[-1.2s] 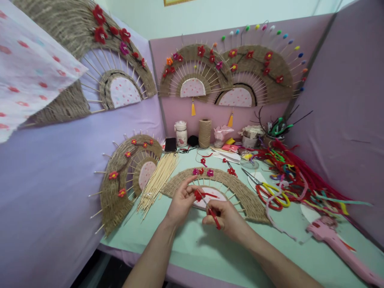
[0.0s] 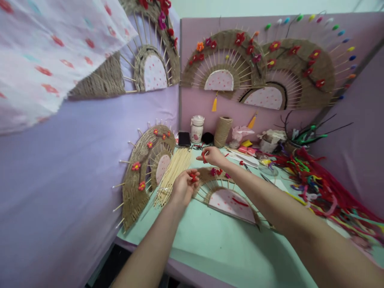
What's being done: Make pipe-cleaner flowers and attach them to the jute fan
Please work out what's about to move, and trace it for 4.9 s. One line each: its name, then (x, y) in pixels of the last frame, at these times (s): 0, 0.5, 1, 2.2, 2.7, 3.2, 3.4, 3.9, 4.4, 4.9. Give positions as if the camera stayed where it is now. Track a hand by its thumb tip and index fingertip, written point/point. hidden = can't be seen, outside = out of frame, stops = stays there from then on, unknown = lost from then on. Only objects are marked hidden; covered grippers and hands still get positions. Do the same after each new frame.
red pipe-cleaner flower: (194, 177) (216, 173) hidden (204, 166) (213, 166) (244, 183) (243, 184) (243, 188) (243, 188) (244, 182)
small red-handled scissors: (204, 157) (214, 160) (215, 161) (204, 157) (208, 158) stops
left hand: (195, 178)/(196, 172) (223, 166)/(221, 169) (224, 167)/(222, 170) (203, 165)/(201, 159) (214, 167)/(211, 158) (245, 185)/(243, 167) (243, 185)/(239, 167) (244, 187)/(241, 171) (241, 187)/(243, 176) (238, 182)/(241, 178)
right hand: (196, 158)/(203, 159) (214, 169)/(212, 162) (213, 171)/(211, 167) (207, 161)/(205, 159) (224, 161)/(220, 163) (251, 184)/(243, 180) (248, 186)/(242, 183) (247, 188)/(243, 186) (246, 188)/(244, 188) (250, 183)/(248, 184)

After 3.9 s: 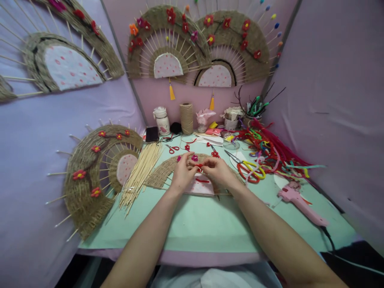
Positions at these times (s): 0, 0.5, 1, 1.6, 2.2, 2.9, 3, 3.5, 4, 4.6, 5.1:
red pipe-cleaner flower: (199, 168) (198, 169) (199, 163) (197, 160) (197, 162) (197, 158) (198, 159) (198, 159) (197, 159) (200, 164) (201, 165)
left hand: (199, 167)/(195, 153) (197, 168)/(198, 158) (195, 164)/(198, 159) (195, 163)/(199, 162) (196, 164)/(201, 164) (198, 161)/(199, 161) (198, 161)/(200, 162) (199, 162)/(201, 163) (198, 161)/(200, 161) (198, 165)/(202, 165) (198, 166)/(203, 166)
right hand: (202, 167)/(200, 167) (200, 167)/(200, 168) (203, 162)/(203, 163) (205, 158)/(201, 160) (203, 162)/(200, 161) (202, 162)/(198, 161) (202, 162)/(198, 161) (203, 162)/(198, 163) stops

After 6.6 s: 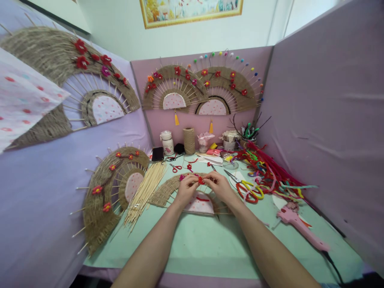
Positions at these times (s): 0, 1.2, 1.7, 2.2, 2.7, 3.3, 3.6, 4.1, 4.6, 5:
red pipe-cleaner flower: (200, 181) (207, 178) (204, 178) (204, 178) (204, 178) (207, 176) (211, 173) (207, 180) (206, 183) (205, 185)
left hand: (200, 182)/(202, 182) (190, 177)/(191, 174) (170, 169)/(170, 167) (170, 168)/(170, 169) (192, 177)/(193, 175) (205, 172)/(208, 174) (208, 171)/(210, 171) (205, 178)/(203, 177) (205, 183)/(206, 181) (205, 183)/(206, 182)
right hand: (205, 179)/(203, 181) (210, 176)/(210, 181) (207, 175)/(207, 179) (217, 190)/(219, 199) (217, 184)/(215, 187) (219, 171)/(215, 173) (221, 169)/(217, 172) (213, 176)/(210, 178) (210, 181)/(207, 182) (208, 182)/(207, 184)

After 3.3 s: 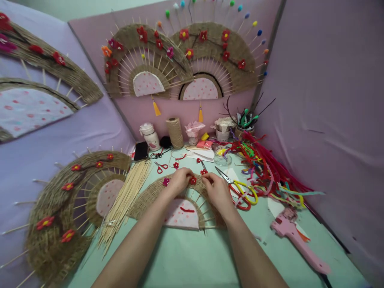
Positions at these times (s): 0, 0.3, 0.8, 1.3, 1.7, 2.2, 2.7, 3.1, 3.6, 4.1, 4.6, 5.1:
red pipe-cleaner flower: (193, 181) (196, 179) (190, 191) (189, 195) (188, 197) (189, 196) (189, 197) (186, 196) (187, 196) (188, 195) (188, 195) (190, 189)
left hand: (190, 177)/(194, 177) (193, 178)/(195, 176) (187, 189)/(187, 186) (187, 195)/(189, 191) (187, 195)/(189, 193) (187, 195)/(189, 192) (187, 194)/(188, 193) (184, 193)/(186, 192) (186, 197)/(188, 192) (189, 195)/(186, 193) (187, 193)/(186, 193) (175, 188)/(174, 184)
right hand: (204, 178)/(201, 179) (207, 176)/(203, 178) (197, 186)/(194, 188) (193, 192)/(191, 193) (191, 194)/(190, 195) (192, 193)/(191, 194) (192, 192)/(191, 192) (193, 191)/(192, 190) (193, 193)/(192, 193) (191, 194)/(193, 196) (191, 194)/(193, 197) (195, 189)/(195, 191)

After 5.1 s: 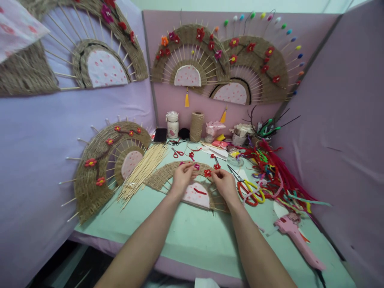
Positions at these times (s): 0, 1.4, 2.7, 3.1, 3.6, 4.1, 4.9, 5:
red pipe-cleaner flower: (208, 173) (203, 167) (200, 176) stops
left hand: (195, 167)/(194, 165) (182, 160)/(180, 158) (200, 173)/(200, 174) stops
right hand: (212, 173)/(211, 176) (207, 167)/(207, 171) (204, 174)/(203, 177) (205, 171)/(204, 175) (207, 173)/(204, 174) (205, 174)/(202, 175) (206, 172)/(202, 170) (207, 172)/(203, 170)

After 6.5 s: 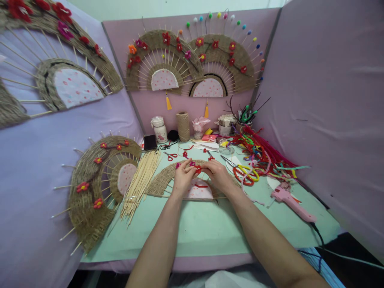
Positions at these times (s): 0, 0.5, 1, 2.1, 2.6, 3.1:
left hand: (196, 167)/(192, 158) (199, 170)/(193, 158) (200, 171)/(195, 159) (200, 172)/(200, 171) (200, 172)/(201, 172) (197, 170)/(197, 169)

